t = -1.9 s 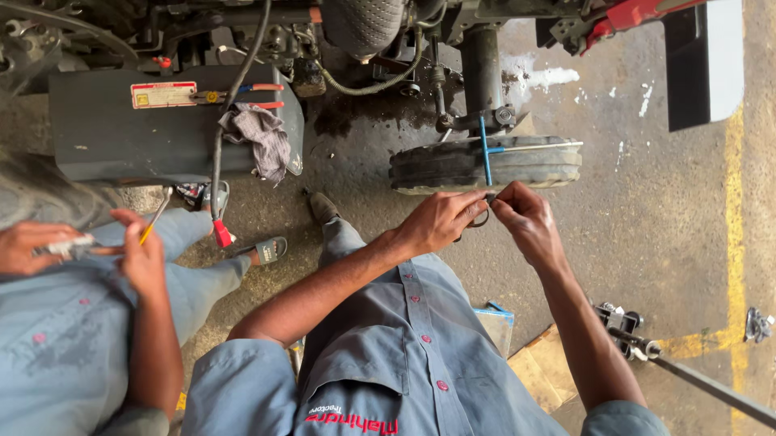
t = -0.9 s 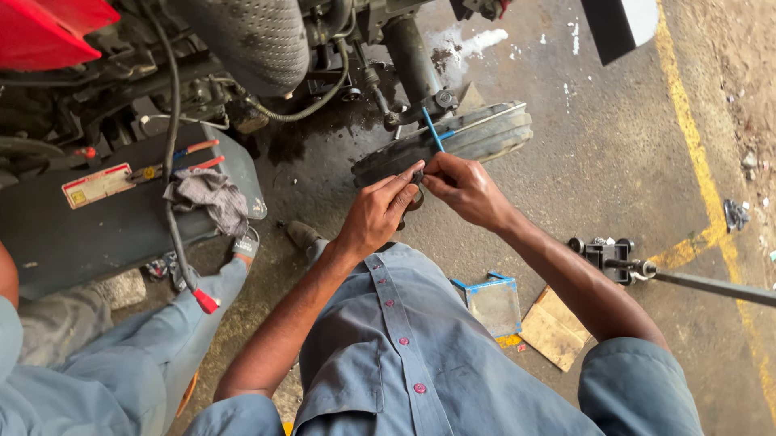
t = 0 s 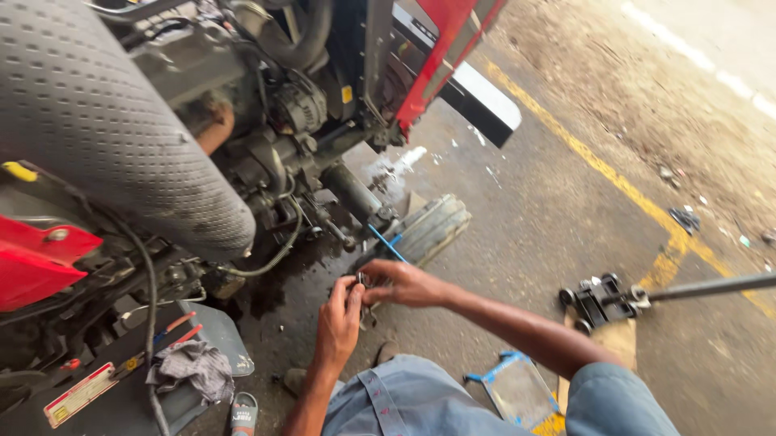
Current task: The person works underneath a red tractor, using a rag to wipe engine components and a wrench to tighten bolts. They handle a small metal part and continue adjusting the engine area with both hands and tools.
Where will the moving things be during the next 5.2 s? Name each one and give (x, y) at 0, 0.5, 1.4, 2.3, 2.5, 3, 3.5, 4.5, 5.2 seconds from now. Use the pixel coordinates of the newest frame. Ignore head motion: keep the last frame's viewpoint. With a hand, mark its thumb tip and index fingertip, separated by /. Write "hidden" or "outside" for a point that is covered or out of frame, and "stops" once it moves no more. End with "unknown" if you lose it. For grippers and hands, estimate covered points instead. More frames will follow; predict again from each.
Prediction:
small metal pipe clamp: (361, 281) (320, 295) (340, 265) (369, 264) (376, 255) (363, 260) (287, 296) (262, 271) (239, 236)
left hand: (359, 288)/(358, 281) (305, 302)/(315, 292) (325, 266)/(330, 250) (352, 268)/(358, 260) (356, 256)/(364, 249) (349, 263)/(354, 253) (281, 297)/(276, 285) (251, 260)/(258, 257) (237, 243)/(232, 238)
right hand: (366, 297)/(362, 278) (322, 310)/(309, 287) (345, 279)/(339, 260) (383, 276)/(380, 269) (384, 266)/(386, 254) (374, 269)/(368, 256) (375, 214)/(364, 214) (290, 248)/(289, 251) (267, 227)/(265, 230)

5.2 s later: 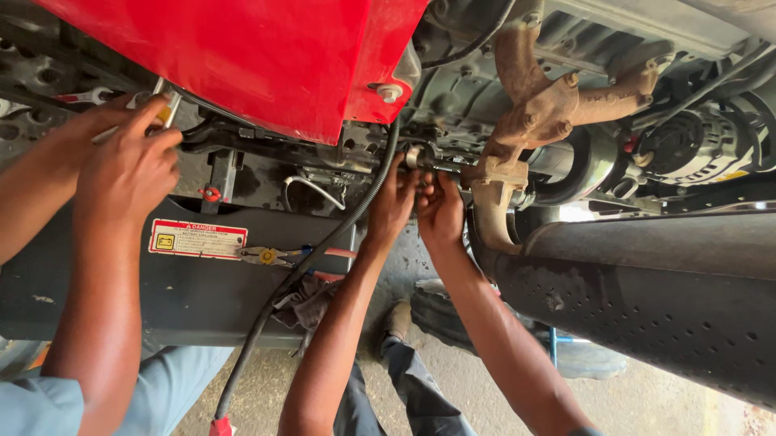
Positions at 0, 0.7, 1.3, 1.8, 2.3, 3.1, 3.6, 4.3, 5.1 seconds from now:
small metal pipe clamp: (416, 159) (400, 176) (410, 181) (413, 183) stops
left hand: (417, 173)/(410, 156) (379, 178)/(387, 182) (387, 171)/(387, 165) (402, 188)/(406, 187) (399, 186)/(405, 185) (419, 190)/(416, 195) (397, 174)/(393, 193) (408, 185)/(409, 187) (411, 186)/(414, 186)
right hand: (445, 175)/(441, 176) (431, 154)/(431, 153) (434, 160)/(431, 158) (432, 171)/(435, 157) (431, 172)/(430, 159) (430, 168)/(435, 156) (430, 170)/(429, 175) (429, 163)/(427, 161) (428, 158)/(426, 166)

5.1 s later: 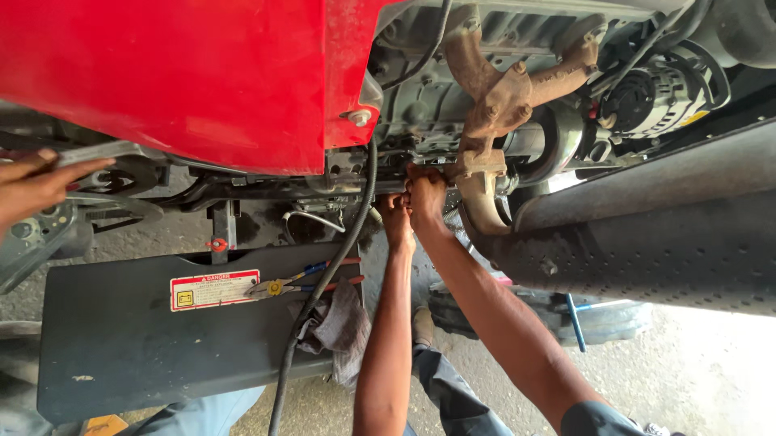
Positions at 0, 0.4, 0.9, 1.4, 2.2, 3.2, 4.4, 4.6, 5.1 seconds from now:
small metal pipe clamp: (404, 197) (403, 206) (406, 223) (415, 248) (420, 237) (409, 200) hidden hidden hidden
left hand: (401, 196)/(404, 195) (398, 195)/(399, 198) (389, 196)/(388, 198) (433, 279)/(425, 259) (421, 233)/(420, 233) (404, 182)/(395, 171) (399, 247)/(395, 222) (404, 245)/(401, 222) (396, 173)/(390, 190)
right hand: (411, 166)/(411, 175) (418, 168)/(414, 174) (419, 217)/(416, 210) (419, 252)/(411, 238) (430, 228)/(421, 226) (415, 200)/(412, 195) (411, 262)/(404, 250) (416, 260)/(414, 255) (406, 197)/(402, 195)

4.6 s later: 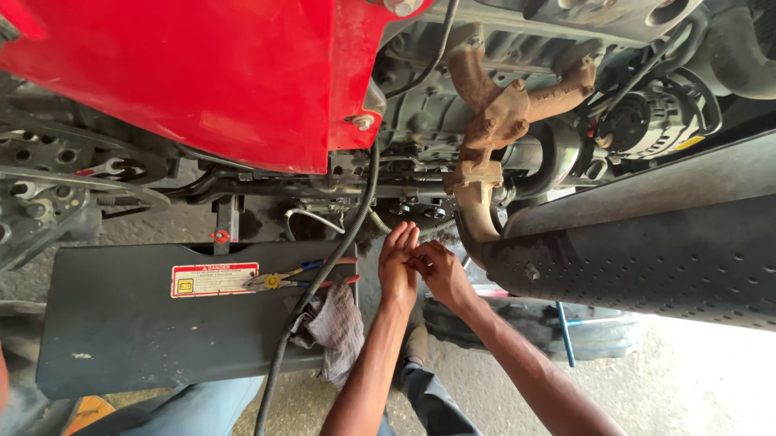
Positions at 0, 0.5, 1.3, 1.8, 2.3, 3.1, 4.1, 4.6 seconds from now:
left hand: (404, 246)/(402, 224) (400, 177)/(393, 194) (396, 179)/(398, 173) (383, 176)/(391, 168) (382, 174)/(390, 167) (380, 171)/(393, 168) (384, 181)/(395, 172) (382, 179)/(391, 172)
right hand: (415, 261)/(413, 256) (407, 199)/(404, 197) (417, 160)/(419, 160) (412, 160)/(418, 161) stops

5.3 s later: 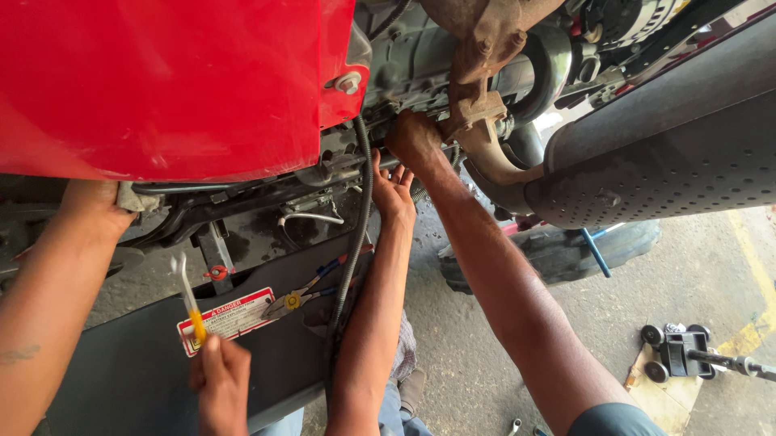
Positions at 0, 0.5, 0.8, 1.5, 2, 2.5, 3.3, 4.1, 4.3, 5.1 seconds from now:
left hand: (373, 156)/(372, 152) (368, 151)/(379, 152) (369, 147)/(378, 146) (379, 144)/(381, 139) (373, 151)/(377, 148) (379, 152)/(374, 148) (377, 153)/(375, 149) (377, 152)/(375, 147) stops

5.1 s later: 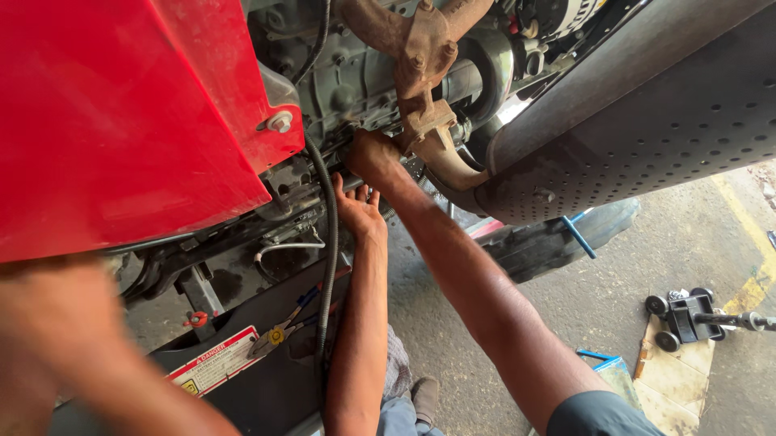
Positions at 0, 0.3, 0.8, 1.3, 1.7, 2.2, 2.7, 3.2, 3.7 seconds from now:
grey rag: (396, 366) (396, 366) (396, 366) (396, 366) (396, 366) (396, 366) (396, 366) (396, 366) (437, 350)
left hand: (334, 178)/(340, 169) (335, 178)/(338, 171) (336, 179)/(335, 173) (336, 177)/(336, 171) (335, 178)/(340, 169) (334, 179)/(342, 168) (338, 182)/(341, 173) (348, 182)/(354, 178) (455, 378)/(441, 356)
right hand: (346, 153)/(358, 152) (347, 155)/(358, 151) (350, 156)/(358, 153) (354, 155)/(360, 150) (354, 154)/(360, 149) (372, 182)/(373, 178) (371, 192)/(376, 184) (381, 363)/(378, 341) (453, 348)/(434, 362)

